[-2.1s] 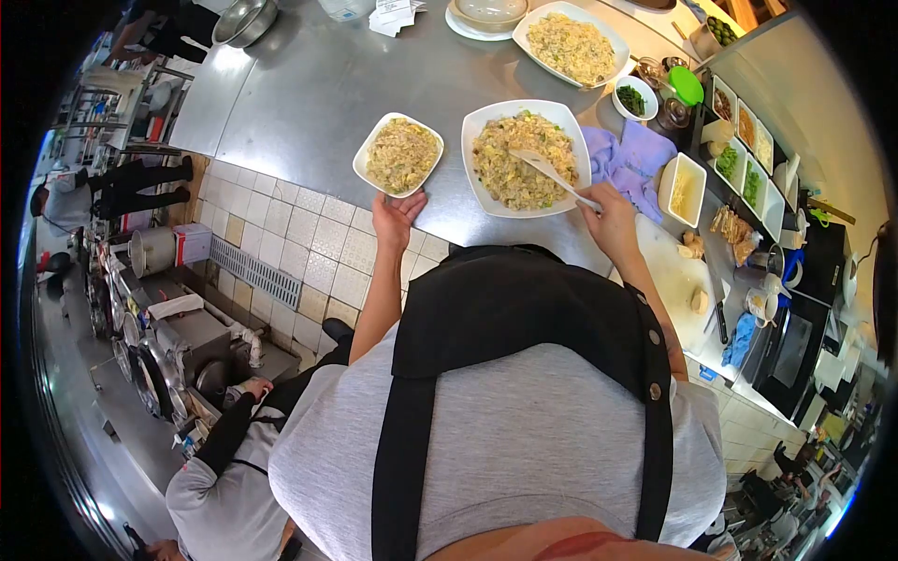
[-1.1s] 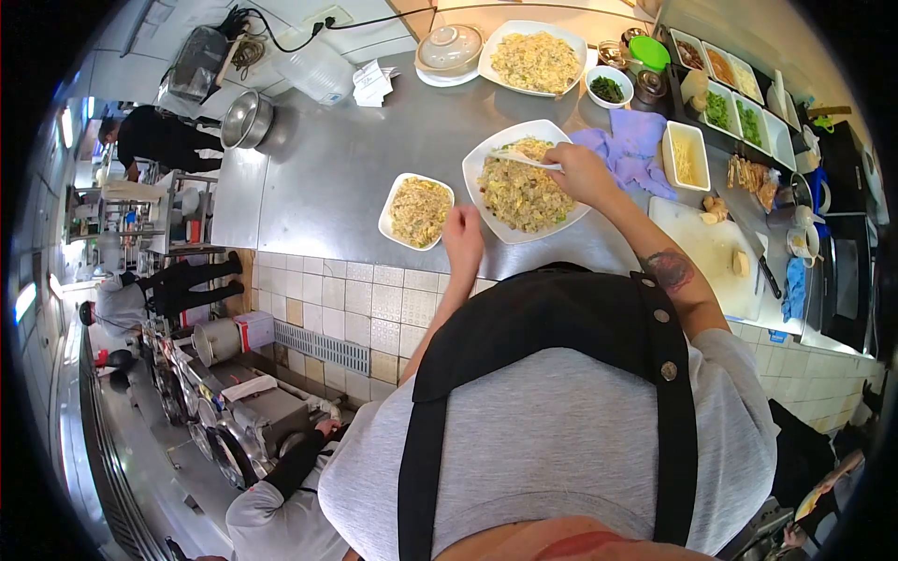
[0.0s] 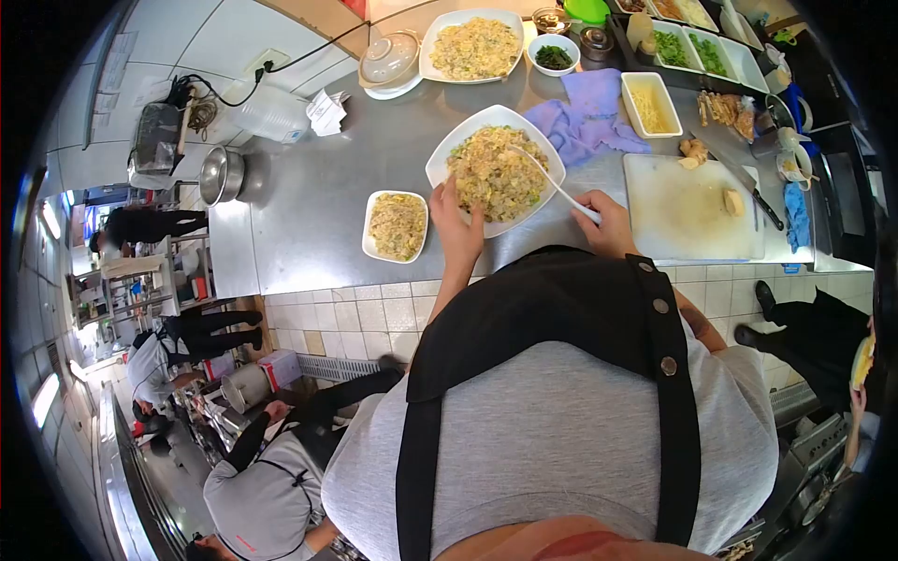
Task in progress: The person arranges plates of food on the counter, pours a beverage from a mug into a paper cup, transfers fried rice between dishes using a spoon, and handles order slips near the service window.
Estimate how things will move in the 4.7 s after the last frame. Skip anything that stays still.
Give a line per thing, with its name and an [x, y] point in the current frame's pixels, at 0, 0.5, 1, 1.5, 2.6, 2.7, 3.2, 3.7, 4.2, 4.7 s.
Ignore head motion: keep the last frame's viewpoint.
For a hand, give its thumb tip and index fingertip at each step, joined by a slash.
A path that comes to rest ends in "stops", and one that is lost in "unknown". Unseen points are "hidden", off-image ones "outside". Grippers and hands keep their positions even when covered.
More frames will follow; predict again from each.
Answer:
small white bowl of fried rice: [396, 226] [396, 226] [396, 226] [378, 219] [322, 202] stops
large white plate of fried rice: [495, 171] [494, 172] [492, 172] [492, 172] [391, 170] stops
white serving spoon: [557, 188] [674, 119] hidden hidden hidden hidden hidden hidden hidden hidden
white plate of shrimp tempura: hidden [817, 233] [817, 233] [817, 233] [817, 233] [817, 233] [817, 233] [821, 241] [806, 270] [591, 220]
left hand: [475, 206]/[454, 181] [467, 223]/[451, 221] [449, 243]/[458, 243] [389, 248]/[391, 242] [315, 238]/[326, 234] [320, 253]/[333, 247] [418, 272]/[411, 272] [501, 277]/[492, 275] [506, 254]/[492, 244] [510, 240]/[497, 226]
right hand: [577, 213]/[579, 205] [676, 136]/[684, 124] [776, 91]/[785, 92] [565, 147]/[557, 146] [492, 174]/[488, 165] [602, 176]/[591, 168] [817, 276]/[812, 270] [816, 266]/[809, 260] [808, 301]/[801, 293] [633, 248]/[625, 238]

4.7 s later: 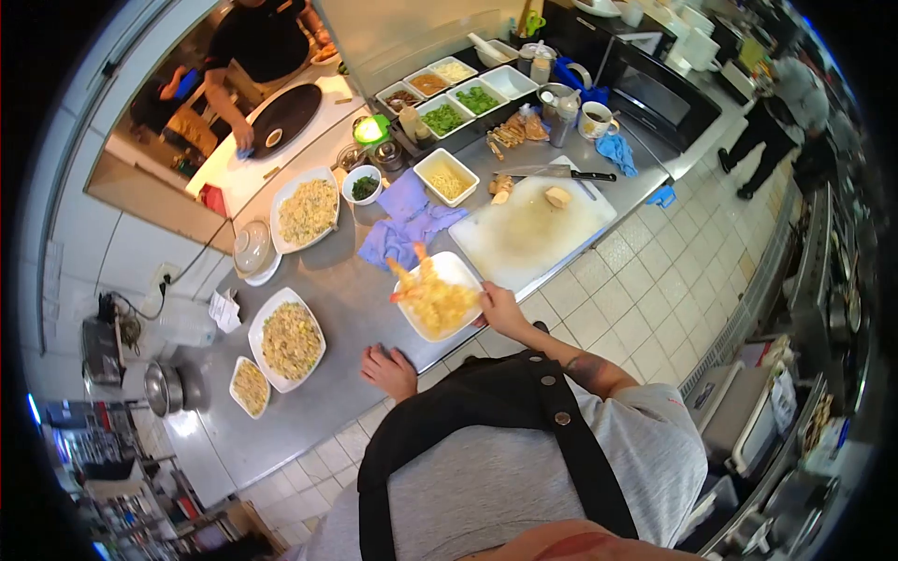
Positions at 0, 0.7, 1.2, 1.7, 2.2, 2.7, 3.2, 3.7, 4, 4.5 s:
white plate of shrimp tempura: [439, 297] [413, 296] stops
left hand: [394, 351]/[378, 346] [395, 353]/[376, 351] [542, 361]/[538, 367] [607, 323]/[603, 327] [561, 380]/[554, 385] [362, 359]/[359, 359] [350, 342]/[336, 335] [348, 360]/[341, 349] [345, 366]/[338, 356] [344, 354]/[340, 345]
right hand: [484, 295]/[476, 293] [500, 312]/[495, 320] [683, 313]/[672, 316] [663, 305]/[658, 314] [623, 297]/[618, 301] [425, 272]/[422, 273] [341, 136]/[345, 135] [299, 144]/[298, 139] [266, 173]/[266, 168] [337, 102]/[341, 99]

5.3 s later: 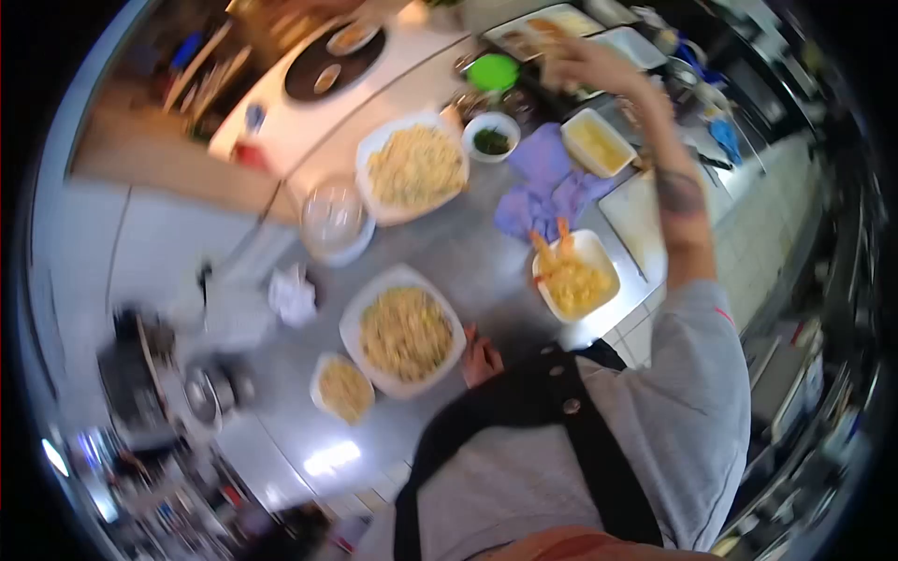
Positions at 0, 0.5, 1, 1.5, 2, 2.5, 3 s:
white plate of shrimp tempura: [575, 275] [575, 275] [575, 275] [548, 275] [542, 283] [549, 289] [550, 290]
left hand: [484, 343]/[480, 335] [478, 367]/[470, 364] [373, 384]/[379, 373] [350, 387]/[357, 378] [336, 378]/[340, 371] [67, 311]/[73, 310] [40, 235]/[41, 235]
right hand: [551, 65]/[549, 57] [634, 112]/[644, 81] [617, 275]/[607, 267] [593, 287]/[578, 265] [581, 293]/[569, 278] [586, 311]/[576, 292] [585, 311]/[574, 293]

